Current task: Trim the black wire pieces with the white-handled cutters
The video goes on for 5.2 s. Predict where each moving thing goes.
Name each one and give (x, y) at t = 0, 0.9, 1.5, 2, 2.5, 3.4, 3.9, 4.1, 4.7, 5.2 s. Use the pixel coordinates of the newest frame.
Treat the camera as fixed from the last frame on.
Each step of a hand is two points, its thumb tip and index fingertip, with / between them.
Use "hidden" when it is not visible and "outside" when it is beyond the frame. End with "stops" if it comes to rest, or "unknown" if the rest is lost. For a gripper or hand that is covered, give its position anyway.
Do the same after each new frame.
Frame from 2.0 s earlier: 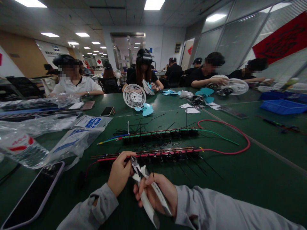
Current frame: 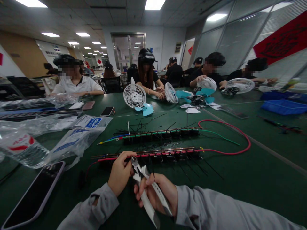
right hand: (148, 180)/(141, 191) (153, 181)/(148, 191) (152, 179)/(145, 188) (151, 178)/(144, 189) (148, 178)/(144, 189) (147, 178)/(146, 189) (147, 180)/(144, 187) (147, 181)/(144, 188) (149, 176)/(143, 189) (148, 177)/(147, 189)

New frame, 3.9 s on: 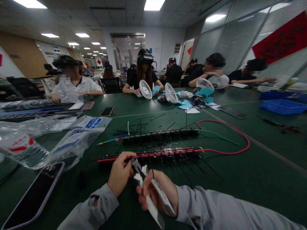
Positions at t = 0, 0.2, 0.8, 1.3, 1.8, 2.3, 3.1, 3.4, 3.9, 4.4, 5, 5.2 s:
left hand: (134, 158)/(136, 155) (134, 158)/(136, 155) (134, 158)/(136, 155) (133, 158)/(132, 151) (134, 157)/(130, 149) (133, 157)/(130, 149) (133, 157)/(130, 149) (134, 157)/(131, 151) stops
right hand: (147, 181)/(144, 187) (146, 181)/(144, 188) (149, 176)/(143, 189) (148, 177)/(147, 189) (146, 176)/(149, 188) (149, 179)/(146, 192) (149, 181)/(151, 194) (151, 181)/(145, 191) (150, 181)/(146, 191) (148, 180)/(148, 193) (146, 178)/(150, 189) (146, 177)/(150, 189)

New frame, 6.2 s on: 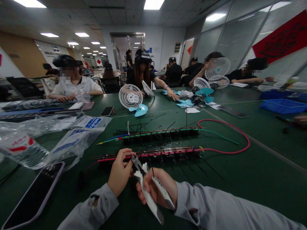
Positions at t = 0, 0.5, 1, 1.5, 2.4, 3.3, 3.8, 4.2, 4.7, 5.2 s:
right hand: (148, 176)/(150, 187) (147, 180)/(150, 190) (151, 182)/(148, 192) (150, 182)/(148, 192) (148, 181)/(150, 191) (146, 178)/(151, 189) (149, 176)/(149, 188) (146, 175)/(151, 187) (147, 178)/(152, 186) (148, 180)/(147, 189)

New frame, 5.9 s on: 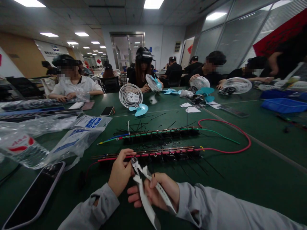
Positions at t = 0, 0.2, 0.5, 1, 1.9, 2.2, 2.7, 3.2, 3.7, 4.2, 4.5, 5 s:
white-handled cutters: (146, 183) (146, 182) (146, 182) (146, 182) (147, 182) (150, 179) (152, 176) stops
right hand: (152, 183)/(150, 193) (152, 181)/(150, 190) (152, 181)/(150, 190) (150, 180)/(150, 190) (150, 181)/(150, 191) (153, 178)/(152, 188) (156, 175)/(151, 184) (157, 177)/(151, 184) (158, 179)/(152, 185) (159, 177)/(149, 184) (159, 175)/(149, 183) (154, 175)/(153, 187)

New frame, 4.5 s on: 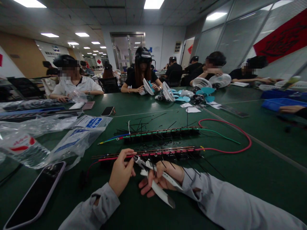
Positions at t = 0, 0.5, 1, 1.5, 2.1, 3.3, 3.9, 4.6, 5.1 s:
left hand: (135, 156)/(133, 151) (135, 157)/(133, 152) (135, 156)/(133, 152) (136, 157)/(133, 152) (133, 156)/(133, 152) (136, 156)/(133, 151) (135, 157)/(133, 152) (132, 161)/(133, 152) (132, 162)/(132, 152)
right hand: (160, 175)/(150, 183) (154, 175)/(154, 186) (154, 176)/(154, 186) (158, 181)/(154, 186) (154, 176)/(156, 187) (147, 174)/(156, 187) (153, 176)/(155, 187) (154, 172)/(151, 181) (156, 171)/(152, 182)

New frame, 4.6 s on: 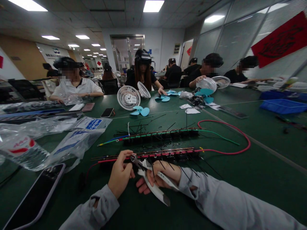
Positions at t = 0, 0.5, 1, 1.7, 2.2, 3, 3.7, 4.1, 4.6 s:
white-handled cutters: (151, 174) (151, 175) (151, 175) (153, 177) (153, 177) (154, 178) (151, 181) stops
right hand: (153, 174)/(150, 183) (155, 173)/(151, 183) (156, 172)/(151, 183) (150, 173)/(154, 185) (150, 175)/(153, 185) (148, 175)/(156, 186) (156, 178)/(152, 189) stops

